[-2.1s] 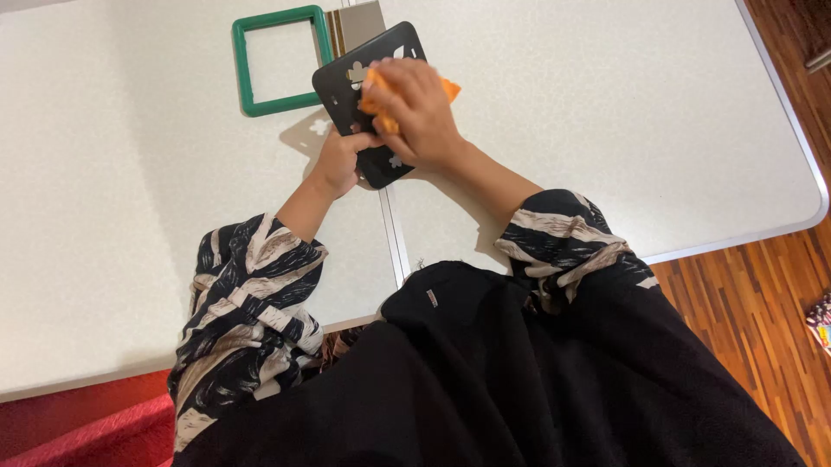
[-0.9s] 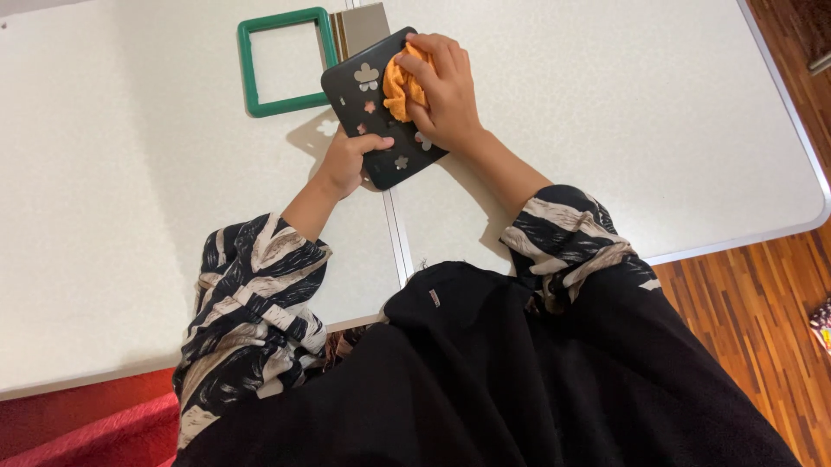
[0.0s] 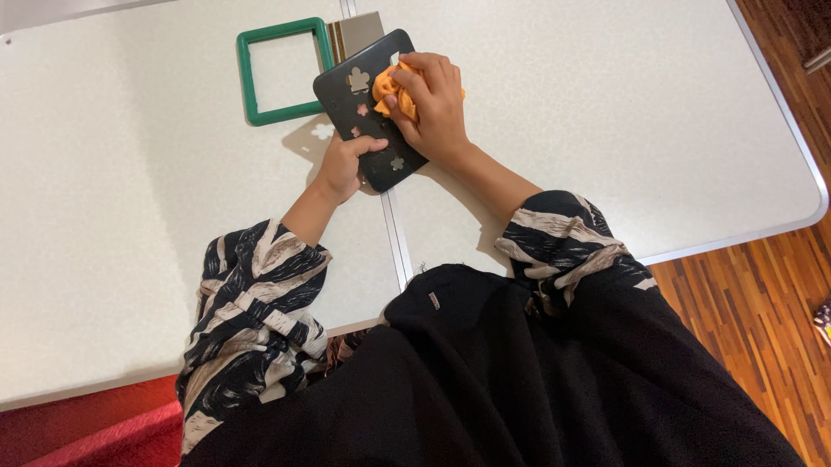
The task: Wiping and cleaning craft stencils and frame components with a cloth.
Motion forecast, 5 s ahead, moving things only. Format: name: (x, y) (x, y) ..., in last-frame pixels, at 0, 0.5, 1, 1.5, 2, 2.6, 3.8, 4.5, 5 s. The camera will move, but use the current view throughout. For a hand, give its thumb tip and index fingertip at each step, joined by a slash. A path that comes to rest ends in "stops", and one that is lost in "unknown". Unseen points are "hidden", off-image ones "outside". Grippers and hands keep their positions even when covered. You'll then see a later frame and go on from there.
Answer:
orange cloth: (397, 91) (399, 96) (393, 110) (394, 109) (393, 109) (392, 110) (400, 99) (410, 85) (401, 102)
right hand: (387, 94)/(393, 75) (387, 100)/(393, 80) (378, 122)/(379, 97) (378, 120)/(379, 96) (378, 122)/(380, 96) (378, 122)/(380, 97) (385, 105)/(392, 82) (397, 83)/(406, 64) (394, 107)/(397, 82)

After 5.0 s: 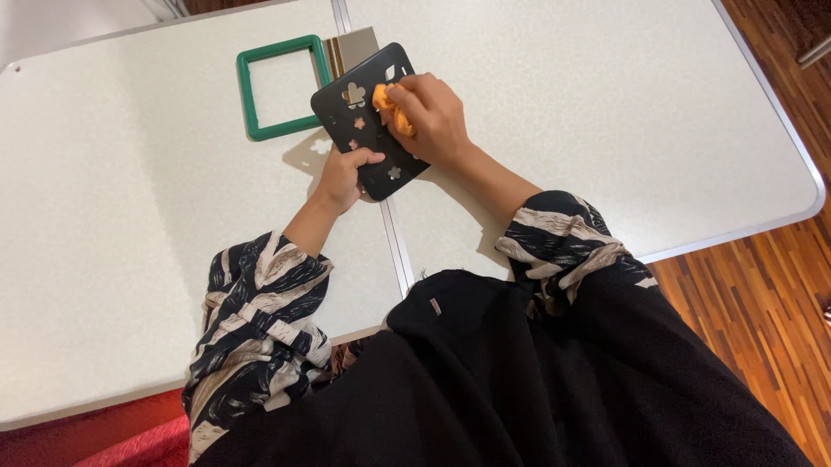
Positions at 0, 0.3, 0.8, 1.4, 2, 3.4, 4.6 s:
orange cloth: (395, 109) (407, 91) (399, 102) (393, 109) (426, 77) (392, 102) (390, 125)
right hand: (388, 114)/(390, 90) (395, 88)/(405, 70) (389, 101)/(395, 82) (386, 115)/(388, 93) (413, 73)/(422, 63) (382, 110)/(387, 87) (372, 142)/(375, 115)

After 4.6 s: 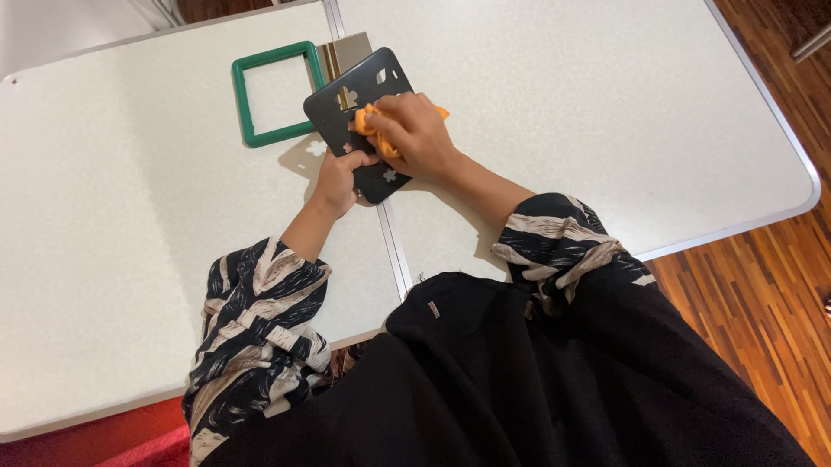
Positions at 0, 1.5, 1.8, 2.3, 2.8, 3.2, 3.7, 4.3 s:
orange cloth: (384, 130) (386, 112) (395, 101) (394, 101) (395, 101) (395, 101) (395, 101) (386, 111)
right hand: (367, 147)/(369, 120) (383, 116)/(382, 97) (388, 108)/(391, 83) (389, 108)/(392, 82) (385, 103)/(391, 81) (384, 104)/(392, 82) (385, 103)/(391, 81) (378, 115)/(383, 97)

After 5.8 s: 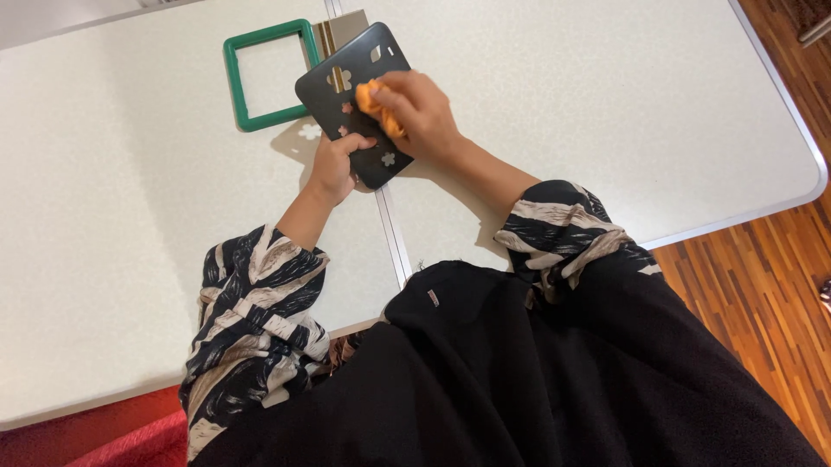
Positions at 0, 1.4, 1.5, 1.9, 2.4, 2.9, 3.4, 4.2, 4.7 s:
black plastic panel with flower cutouts: (369, 105) (370, 105) (371, 106) (369, 103) (365, 98) (366, 96) (361, 90) (354, 89) (362, 94)
orange cloth: (380, 108) (393, 85) (403, 75) (381, 111) (371, 131) (418, 61) (401, 81) (373, 122) (424, 66)
left hand: (367, 141)/(369, 112) (369, 140)/(371, 112) (370, 141)/(371, 112) (368, 140)/(367, 113) (359, 132)/(359, 108) (368, 128)/(365, 109) (331, 101)/(364, 88) (324, 97)/(358, 87) (334, 99)/(369, 86)
right hand: (379, 113)/(372, 91) (394, 90)/(392, 68) (399, 74)/(403, 51) (381, 116)/(372, 99) (364, 132)/(354, 118) (419, 61)/(427, 36) (399, 94)/(397, 65) (364, 139)/(360, 113) (424, 72)/(426, 46)

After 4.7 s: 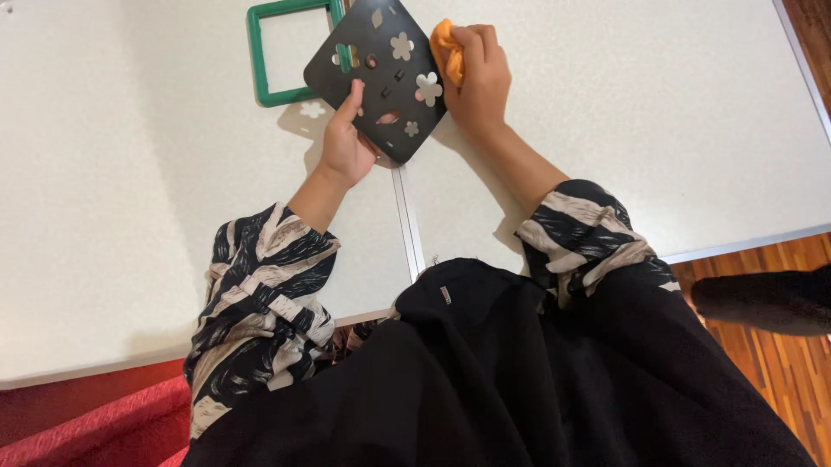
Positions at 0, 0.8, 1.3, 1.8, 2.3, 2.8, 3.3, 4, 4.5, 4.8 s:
orange cloth: (448, 53) (422, 69) (418, 75) (388, 129) (408, 94) (426, 63) (407, 96) (393, 108) (384, 125) (396, 93)
right hand: (446, 59)/(452, 32) (417, 64)/(430, 48) (422, 73)/(421, 51) (383, 147)/(370, 129) (409, 103)/(405, 74) (428, 72)/(432, 39) (407, 100)/(400, 77) (380, 132)/(382, 97) (380, 142)/(366, 120) (401, 95)/(395, 73)

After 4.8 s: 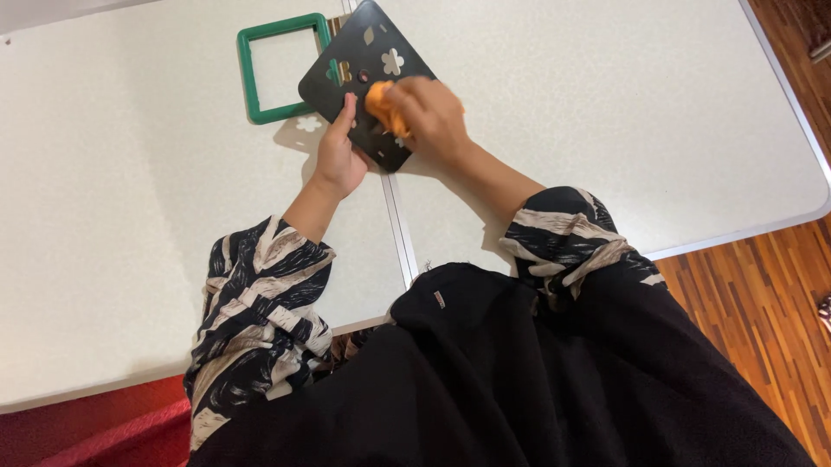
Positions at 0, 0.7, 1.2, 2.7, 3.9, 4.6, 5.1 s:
black plastic panel with flower cutouts: (375, 86) (376, 88) (376, 90) (381, 93) stops
orange cloth: (388, 108) (401, 87) (384, 123) (400, 105) (426, 69) (434, 65) (411, 86)
right hand: (393, 110)/(386, 89) (410, 92)/(404, 68) (384, 130)/(371, 107) (398, 112)/(386, 90) (428, 69)/(432, 50) (432, 74)/(441, 45) (414, 94)/(408, 68)

